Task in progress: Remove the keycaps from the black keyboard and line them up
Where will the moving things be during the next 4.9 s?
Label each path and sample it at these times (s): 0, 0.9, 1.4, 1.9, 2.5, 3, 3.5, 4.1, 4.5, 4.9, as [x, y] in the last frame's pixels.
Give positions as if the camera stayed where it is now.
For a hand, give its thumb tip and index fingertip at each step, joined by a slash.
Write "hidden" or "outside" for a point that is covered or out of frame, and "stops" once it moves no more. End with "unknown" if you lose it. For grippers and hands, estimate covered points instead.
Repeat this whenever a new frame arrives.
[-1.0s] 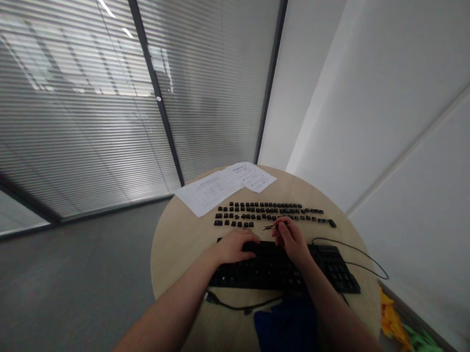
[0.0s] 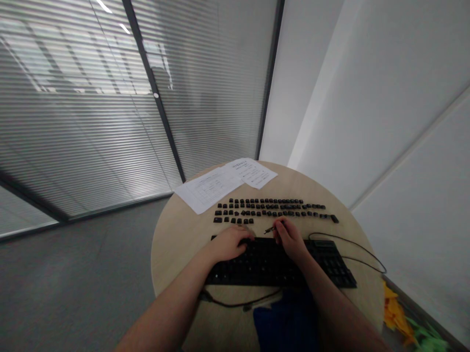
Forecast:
left hand: [244, 247]/[255, 244] [250, 240]/[248, 225] [250, 241]/[248, 226] [250, 241]/[248, 226] [250, 238]/[248, 225] [252, 240]/[251, 225] [260, 243]/[260, 232] [264, 243]/[263, 228] stops

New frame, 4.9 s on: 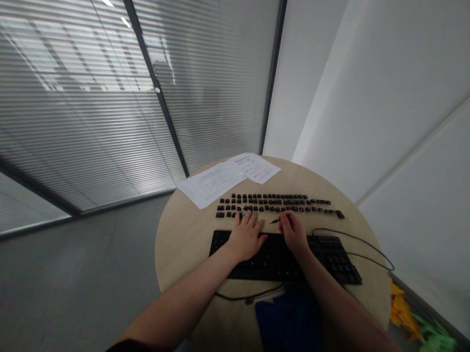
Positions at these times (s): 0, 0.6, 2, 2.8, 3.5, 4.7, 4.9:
wire keycap puller: [278, 220] [277, 220] [267, 239] [263, 251] [273, 237] [280, 223] [284, 221]
black keycap: hidden hidden hidden hidden [263, 239] [248, 217] [257, 216]
left hand: [267, 236]/[264, 222] [266, 236]/[262, 221] [254, 241]/[244, 238] [254, 241]/[244, 238] [253, 241]/[245, 238] [251, 221]/[252, 217] [259, 220]/[260, 215]
right hand: [281, 214]/[279, 220] [281, 215]/[279, 220] [260, 244]/[262, 250] [257, 259]/[260, 262] [276, 228]/[275, 240] [281, 219]/[277, 224] [285, 218]/[281, 221]

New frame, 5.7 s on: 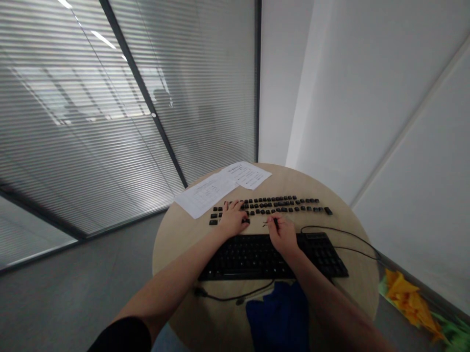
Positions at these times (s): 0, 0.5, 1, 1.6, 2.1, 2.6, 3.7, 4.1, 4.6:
wire keycap puller: [269, 222] [270, 222] [265, 217] [263, 242] [261, 250] [262, 246] [261, 242] [275, 227] [276, 228]
black keycap: hidden hidden hidden hidden hidden [253, 249] [242, 239] [253, 222] [251, 217]
left hand: [247, 225]/[246, 221] [241, 214]/[240, 208] [238, 230]/[238, 232] [244, 243]/[248, 237] [244, 244]/[247, 237] [244, 244]/[247, 237] [242, 245]/[245, 242] [251, 226]/[254, 222] [251, 221]/[255, 215]
right hand: [269, 218]/[267, 222] [269, 218]/[268, 222] [267, 216]/[267, 216] [260, 241]/[262, 248] [256, 253]/[257, 258] [265, 241]/[264, 248] [259, 243]/[258, 247] [278, 227]/[276, 231] [277, 228]/[276, 231]

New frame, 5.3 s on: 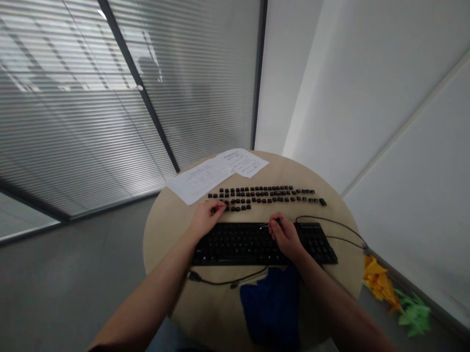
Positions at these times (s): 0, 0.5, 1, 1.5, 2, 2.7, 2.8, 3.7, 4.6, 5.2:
wire keycap puller: [269, 224] [263, 233] [260, 240] [260, 235] [263, 228] [277, 219] [277, 218] [278, 217] [267, 231] [264, 239]
black keycap: hidden hidden hidden [250, 237] [255, 231] [251, 210] [254, 205] stops
left hand: [224, 208]/[226, 207] [229, 216]/[230, 218] [229, 216]/[230, 217] [228, 217]/[230, 218] [255, 236]/[256, 236] [251, 214]/[253, 210] [252, 209]/[255, 205] [245, 205]/[247, 203] [233, 222]/[235, 223] [233, 221]/[233, 223]
right hand: [270, 222]/[268, 226] [259, 234]/[261, 240] [254, 245]/[255, 248] [264, 229]/[263, 235] [262, 229]/[261, 234] [276, 218]/[274, 220] [277, 217]/[276, 219] [280, 215]/[278, 218] [263, 232]/[265, 239] [258, 242]/[259, 246]

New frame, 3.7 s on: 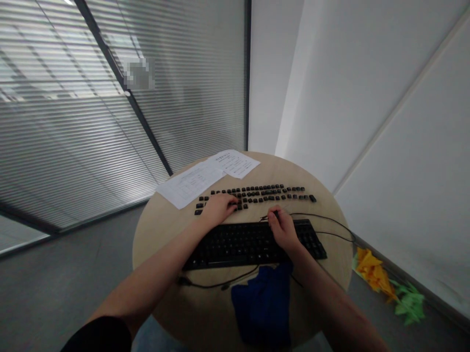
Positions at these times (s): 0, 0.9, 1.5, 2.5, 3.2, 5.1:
wire keycap puller: [267, 216] [257, 231] [254, 239] [258, 226] hidden hidden
black keycap: hidden hidden hidden [250, 231] [246, 215] [250, 207]
left hand: [235, 207]/[238, 204] [225, 224]/[226, 225] [224, 223]/[225, 225] [247, 237]/[250, 232] [247, 218]/[247, 216] [216, 215]/[218, 219]
right hand: [269, 214]/[268, 218] [253, 233]/[256, 239] [248, 242]/[250, 246] [258, 221]/[258, 228] unknown

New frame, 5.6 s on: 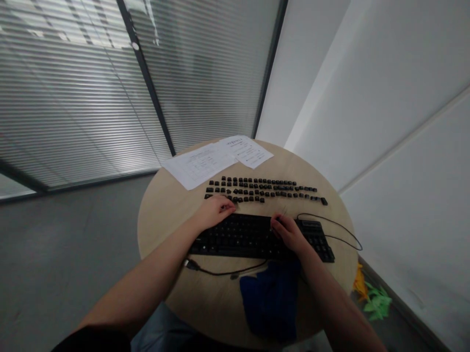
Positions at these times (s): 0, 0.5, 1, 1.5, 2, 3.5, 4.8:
wire keycap puller: [274, 224] [271, 228] [270, 230] [277, 221] [277, 217] [291, 212] [283, 217]
black keycap: hidden hidden hidden [270, 225] [270, 221] [269, 199] [268, 199]
left hand: [234, 209]/[234, 210] [233, 210]/[234, 211] [232, 209]/[233, 211] [231, 210]/[231, 212] [266, 227]/[268, 221] [266, 203]/[267, 199] [222, 200]/[220, 202]
right hand: [271, 220]/[272, 228] [264, 232]/[266, 237] [264, 230]/[268, 239] [277, 216]/[278, 224] [276, 216]/[274, 224] [291, 205]/[288, 211] [280, 212]/[279, 221]

